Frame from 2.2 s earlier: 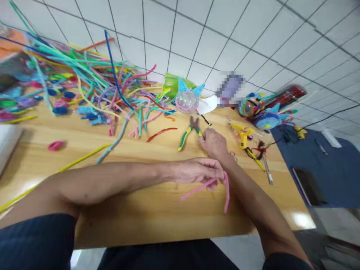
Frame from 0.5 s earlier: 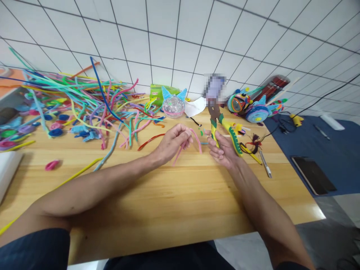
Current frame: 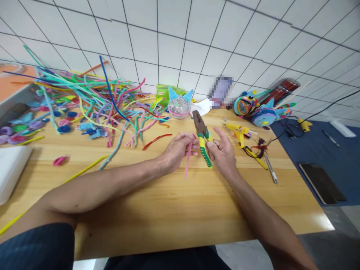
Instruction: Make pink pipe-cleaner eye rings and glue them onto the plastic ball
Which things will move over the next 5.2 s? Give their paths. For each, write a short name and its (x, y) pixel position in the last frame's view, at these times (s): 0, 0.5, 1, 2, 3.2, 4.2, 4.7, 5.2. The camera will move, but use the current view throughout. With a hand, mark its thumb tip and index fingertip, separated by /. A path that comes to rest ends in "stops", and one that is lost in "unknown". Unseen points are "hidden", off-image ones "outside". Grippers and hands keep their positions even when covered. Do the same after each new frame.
green and yellow pliers: (202, 137) (203, 136) (205, 135) (206, 150) stops
pink pipe cleaner: (189, 152) (194, 145) (201, 137) (200, 134) (200, 137) (198, 137) (198, 138) hidden
left hand: (196, 134)/(193, 137) (205, 139)/(195, 142) (204, 140)/(198, 144) (204, 131)/(193, 136) (205, 136)/(194, 140) stops
right hand: (205, 140)/(210, 128) (197, 151)/(200, 138) (197, 154)/(196, 148) (209, 173)/(194, 157) (204, 171)/(198, 166) (202, 170)/(199, 166) (202, 170)/(201, 167) (202, 167)/(200, 164)

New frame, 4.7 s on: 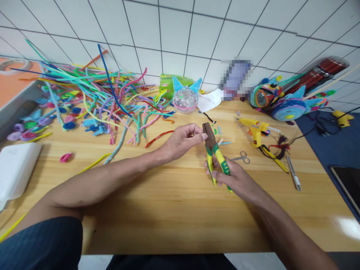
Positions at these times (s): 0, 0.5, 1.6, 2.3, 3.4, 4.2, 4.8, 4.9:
green and yellow pliers: (213, 151) (213, 150) (213, 151) (213, 152) (210, 147) (202, 151) (203, 139) (203, 139)
pink pipe cleaner: (205, 137) hidden hidden hidden hidden (196, 109) (216, 136) (219, 140)
left hand: (212, 136)/(199, 140) (211, 136)/(202, 139) (209, 141)/(200, 143) (209, 141)/(202, 143) (205, 135)/(195, 142) (198, 107)/(189, 120) (217, 142)/(207, 149) (216, 145)/(207, 152)
right hand: (209, 172)/(208, 168) (209, 169)/(207, 165) (205, 164)/(205, 165) (206, 165)/(205, 162) (208, 162)/(208, 164) (205, 157)/(205, 161) (224, 133)/(207, 136) (223, 133)/(211, 137)

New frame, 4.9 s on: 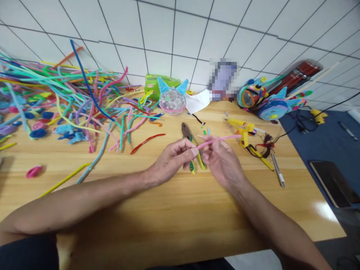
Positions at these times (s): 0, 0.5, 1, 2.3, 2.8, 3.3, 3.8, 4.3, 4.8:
pink pipe cleaner: (205, 144) (203, 147) (180, 172) (171, 180) (176, 165) (185, 163) (194, 148) (195, 148) (198, 138)
pink pipe cleaner piece: hidden hidden (226, 130) (235, 137) (229, 131) (218, 129) (211, 139) stops
left hand: (202, 151)/(194, 156) (204, 151)/(194, 159) (204, 160)/(198, 165) (204, 166)/(192, 172) (199, 151)/(194, 151) (196, 143)/(188, 144) (197, 140)/(191, 142) (197, 142)/(192, 138) (188, 129)/(182, 130)
right hand: (209, 138)/(199, 140) (206, 141)/(199, 145) (206, 140)/(199, 154) (213, 138)/(205, 148) (218, 129)/(214, 141) (218, 136)/(217, 134) (194, 156)/(199, 166) (196, 156)/(200, 165) (213, 140)/(214, 138)

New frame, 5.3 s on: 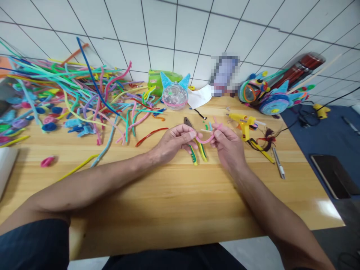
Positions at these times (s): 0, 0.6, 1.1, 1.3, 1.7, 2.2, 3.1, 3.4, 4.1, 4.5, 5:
pink pipe cleaner: (204, 142) (201, 151) (200, 155) (200, 156) (201, 156) (201, 157) (202, 149) (203, 148) (203, 146) (191, 144) (198, 142)
yellow hot glue gun: (243, 123) (243, 123) (243, 123) (243, 123) (243, 123) (243, 123) (243, 123) (243, 123) (248, 117) (244, 124) (236, 129)
left hand: (200, 134)/(194, 135) (202, 140)/(198, 144) (204, 144)/(199, 148) (204, 143)/(200, 144) (204, 146)/(200, 145) (203, 143)/(198, 146) (200, 136)/(193, 138) (198, 136)/(192, 138) (199, 136)/(193, 138) (188, 129)/(184, 131) (195, 148)/(196, 145)
right hand: (212, 131)/(212, 127) (203, 140)/(204, 137) (202, 142)/(201, 143) (202, 143)/(201, 144) (202, 143)/(201, 144) (200, 142)/(201, 145) (205, 141)/(206, 139) (236, 141)/(238, 139) (241, 123)/(244, 124) (236, 131)/(233, 130) (226, 134)/(225, 136)

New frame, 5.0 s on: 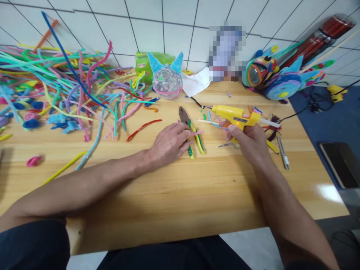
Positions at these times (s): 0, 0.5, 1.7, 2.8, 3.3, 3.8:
pink pipe cleaner: (194, 134) (193, 122) (195, 147) (191, 143) (193, 146) (194, 147)
yellow hot glue gun: (236, 118) (237, 117) (236, 117) (218, 123) stops
left hand: (191, 141)/(193, 137) (186, 125)/(192, 125) (190, 146)/(190, 149) (191, 121)/(186, 129) (193, 125)/(188, 132) (194, 126)/(189, 134)
right hand: (225, 124)/(224, 126) (226, 124)/(225, 125) (227, 123)/(227, 125) (221, 132)/(220, 145) (222, 133)/(222, 148) (223, 132)/(225, 149)

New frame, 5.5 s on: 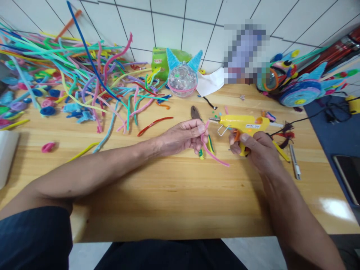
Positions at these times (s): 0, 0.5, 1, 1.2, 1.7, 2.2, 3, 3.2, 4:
pink pipe cleaner: (208, 150) (208, 149) (209, 147) (210, 144) (213, 138) (208, 138) stops
yellow hot glue gun: (245, 124) (253, 114) (257, 109) stops
left hand: (212, 128)/(203, 135) (213, 130)/(203, 133) (213, 129)/(204, 132) (212, 124)/(203, 128) (212, 125)/(205, 131) (211, 126)/(204, 126) (210, 125)/(205, 131) stops

